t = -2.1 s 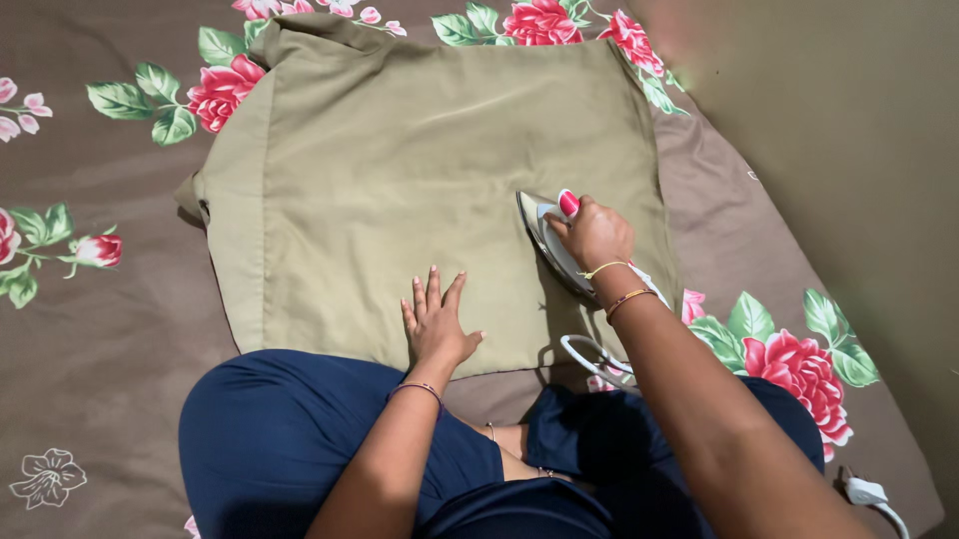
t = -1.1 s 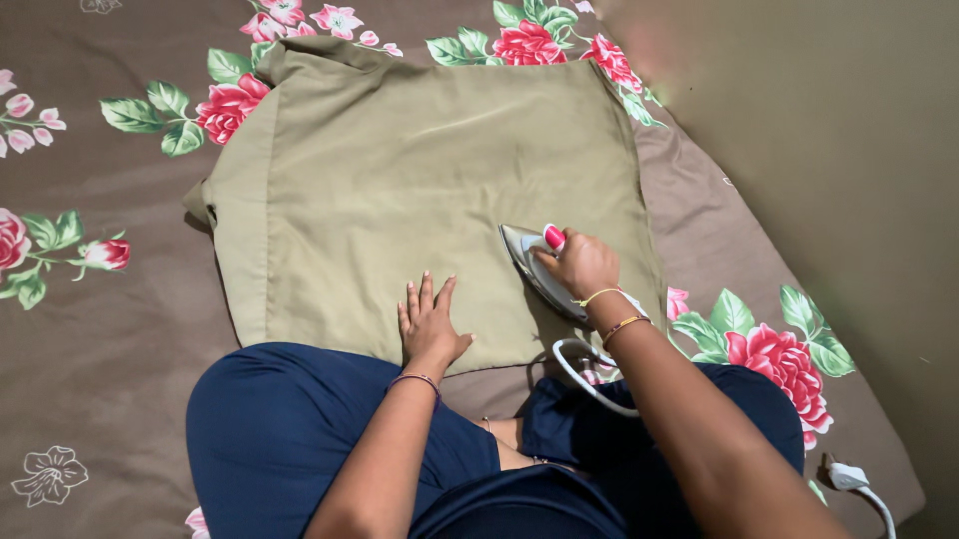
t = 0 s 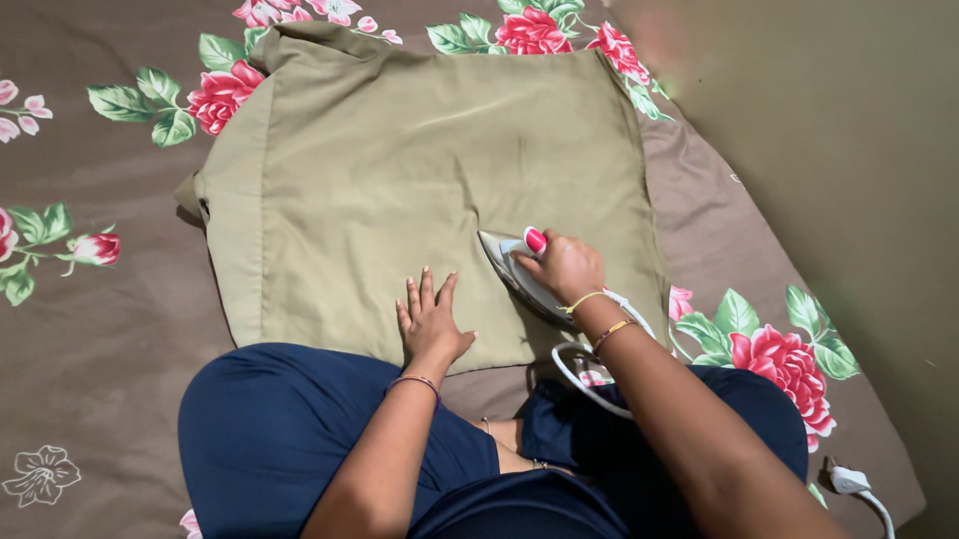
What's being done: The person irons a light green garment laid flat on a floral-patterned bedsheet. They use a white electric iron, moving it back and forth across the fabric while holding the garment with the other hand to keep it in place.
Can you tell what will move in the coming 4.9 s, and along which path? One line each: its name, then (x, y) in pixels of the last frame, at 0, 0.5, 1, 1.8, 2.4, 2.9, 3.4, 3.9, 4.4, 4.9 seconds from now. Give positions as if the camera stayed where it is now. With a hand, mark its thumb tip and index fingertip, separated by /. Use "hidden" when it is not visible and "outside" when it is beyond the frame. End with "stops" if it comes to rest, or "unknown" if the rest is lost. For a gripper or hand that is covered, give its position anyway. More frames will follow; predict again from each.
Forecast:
white electric iron with pink trim: (529, 274) (511, 253) (506, 249) (516, 275) (514, 293) (505, 288) (484, 270) (474, 267) (481, 273) (497, 293)
right hand: (514, 257)/(546, 248) (497, 235)/(527, 227) (493, 231)/(521, 222) (501, 261)/(532, 250) (499, 282)/(528, 271) (488, 273)/(519, 262) (467, 256)/(497, 246) (457, 251)/(488, 241) (462, 260)/(492, 245) (483, 284)/(506, 263)

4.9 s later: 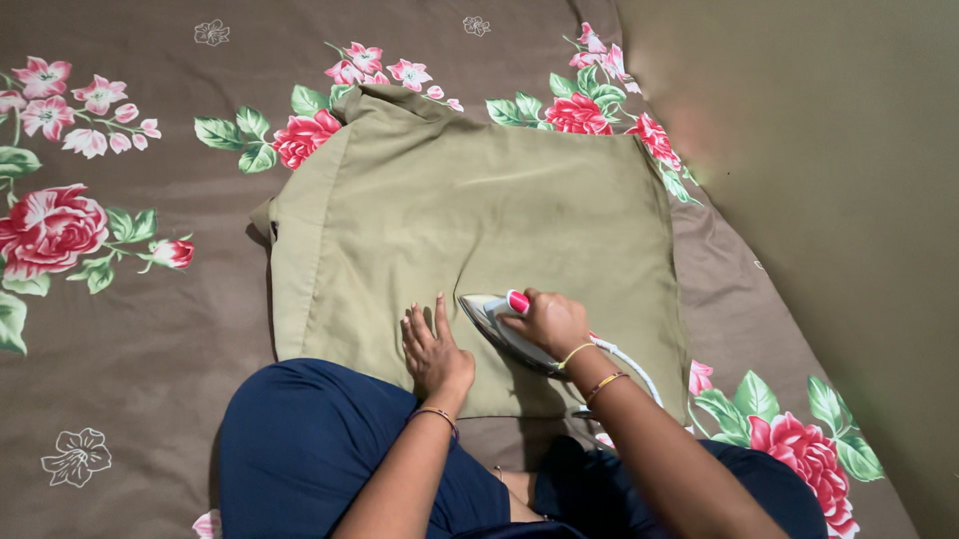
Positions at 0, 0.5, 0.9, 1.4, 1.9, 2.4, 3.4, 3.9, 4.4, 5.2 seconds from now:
white electric iron with pink trim: (514, 329) (524, 337) (509, 333) (485, 320) (464, 302) (466, 301) (523, 333) (527, 331) (524, 313) (521, 283)
left hand: (456, 352)/(436, 295) (454, 353)/(436, 297) (451, 348)/(432, 297) (449, 333)/(426, 291) (445, 320)/(419, 291) (444, 321)/(416, 294) (447, 332)/(438, 311) (457, 337)/(458, 318) (462, 337)/(466, 314) (463, 332)/(465, 305)
right hand: (502, 319)/(525, 303) (514, 330)/(538, 314) (497, 324)/(522, 305) (471, 309)/(496, 291) (450, 291)/(476, 280) (452, 291)/(477, 277) (512, 325)/(538, 312) (516, 320)/(541, 304) (511, 300)/(541, 288) (507, 264)/(539, 256)

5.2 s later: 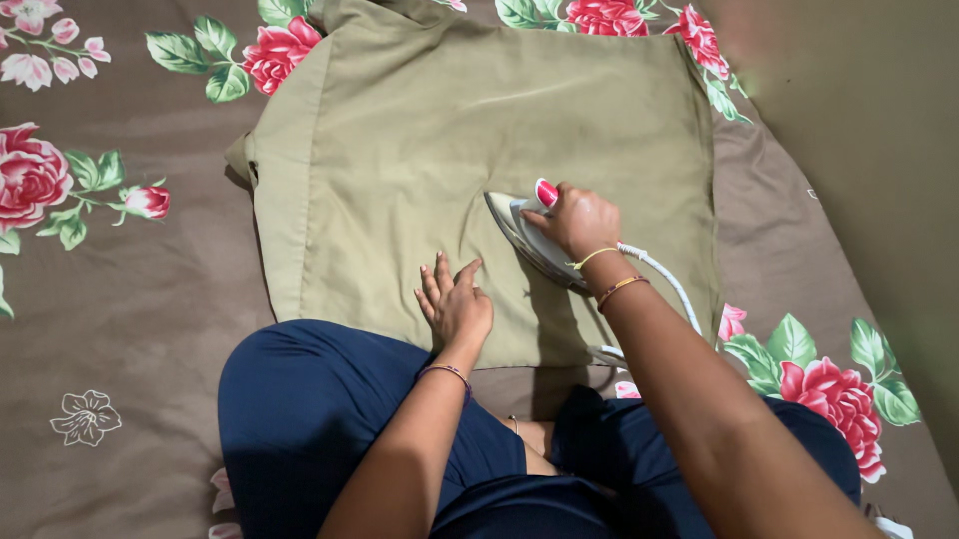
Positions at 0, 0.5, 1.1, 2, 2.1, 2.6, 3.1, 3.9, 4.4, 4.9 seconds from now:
white electric iron with pink trim: (539, 235) (539, 234) (564, 257) (584, 271) (584, 269) (582, 255) (577, 243) (568, 220) (571, 220) (586, 238)
left hand: (474, 290)/(476, 260) (475, 296)/(476, 259) (478, 301)/(484, 265) (505, 318)/(497, 272) (503, 326)/(497, 271) (504, 329)/(498, 269) stops
right hand: (523, 214)/(559, 203) (523, 217)/(559, 203) (547, 239)/(585, 228) (568, 252)/(608, 245) (567, 247)/(607, 242) (566, 233)/(605, 229) (562, 219)/(600, 217) (553, 197)/(591, 193) (555, 199)/(592, 194) (571, 220)/(610, 210)

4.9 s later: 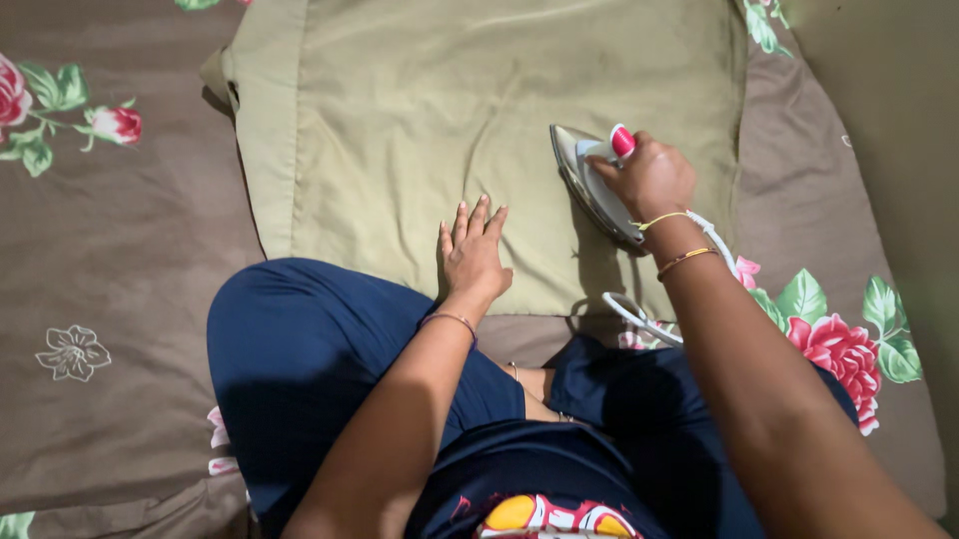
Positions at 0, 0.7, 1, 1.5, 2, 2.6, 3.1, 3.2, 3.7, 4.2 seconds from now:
white electric iron with pink trim: (602, 184) (624, 179) (621, 172) (633, 184) (629, 172) (628, 161) (627, 155) (628, 155) (634, 174) (641, 186)
left hand: (508, 274)/(503, 207) (501, 225)/(512, 175) (524, 218)/(531, 166) (545, 228)/(549, 189) (545, 227)/(547, 189) (546, 225)/(546, 189) (544, 224)/(542, 185) (544, 223)/(541, 183) (539, 222)/(537, 182) (536, 222)/(538, 182)
right hand: (588, 163)/(631, 153) (609, 157)/(655, 154) (610, 153)/(655, 155) (621, 166)/(669, 164) (615, 150)/(663, 151) (615, 137)/(664, 139) (613, 131)/(659, 133) (614, 131)/(659, 133) (621, 150)/(666, 155) (628, 161)/(675, 166)

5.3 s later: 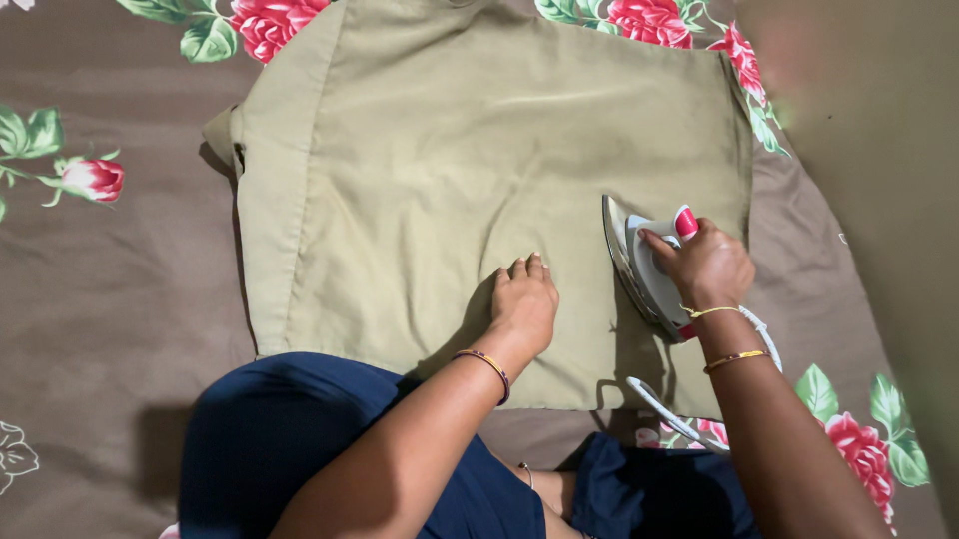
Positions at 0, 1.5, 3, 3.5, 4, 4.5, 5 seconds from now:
white electric iron with pink trim: (650, 265) (664, 224) (712, 246) (717, 234) (717, 224) (715, 223) (725, 250)
right hand: (639, 237)/(691, 244) (655, 187)/(701, 198) (711, 209)/(757, 224) (719, 196)/(764, 210) (717, 185)/(764, 199) (715, 187)/(758, 201) (727, 214)/(767, 232)

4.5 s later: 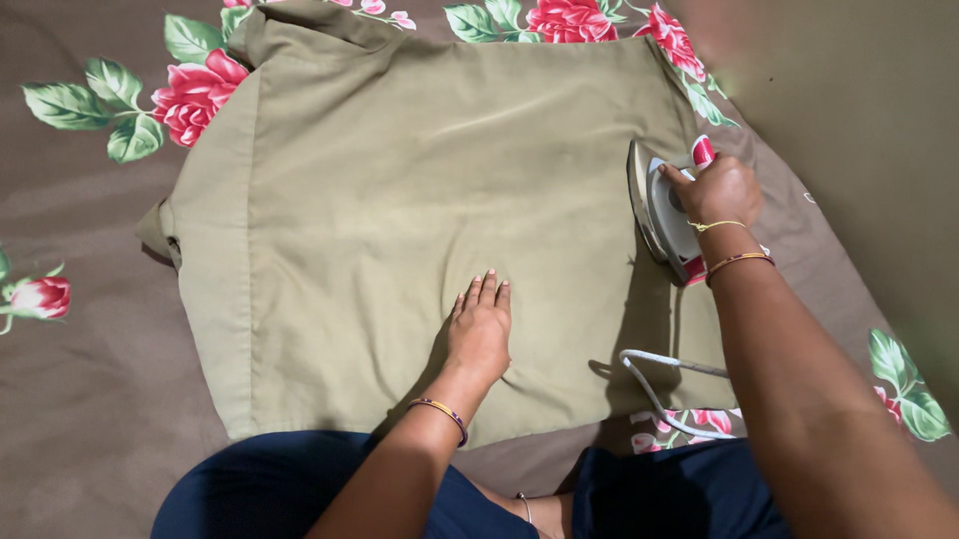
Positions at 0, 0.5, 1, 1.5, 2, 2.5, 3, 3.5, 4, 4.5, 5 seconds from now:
white electric iron with pink trim: (668, 210) (682, 236) (699, 263) (704, 283) (705, 298) (702, 312) (699, 324) (693, 334) (694, 348) (693, 353) (684, 352)
left hand: (502, 357)/(501, 283) (501, 355)/(506, 285) (506, 362)/(507, 284) (508, 367)/(507, 288) (510, 373)/(509, 286) (515, 377)/(509, 288) (516, 377)/(510, 290) (519, 369)/(512, 289) (521, 354)/(512, 289) (527, 337)/(509, 289) (533, 297)/(509, 277)
right hand: (659, 174)/(706, 179) (676, 200)/(721, 209) (693, 230)/(738, 241) (696, 250)/(741, 262) (697, 270)/(741, 275) (692, 289)/(735, 288) (687, 314)/(726, 296) (688, 337)/(717, 306) (692, 362)/(711, 333) (692, 375)/(706, 345) (684, 375)/(697, 343)

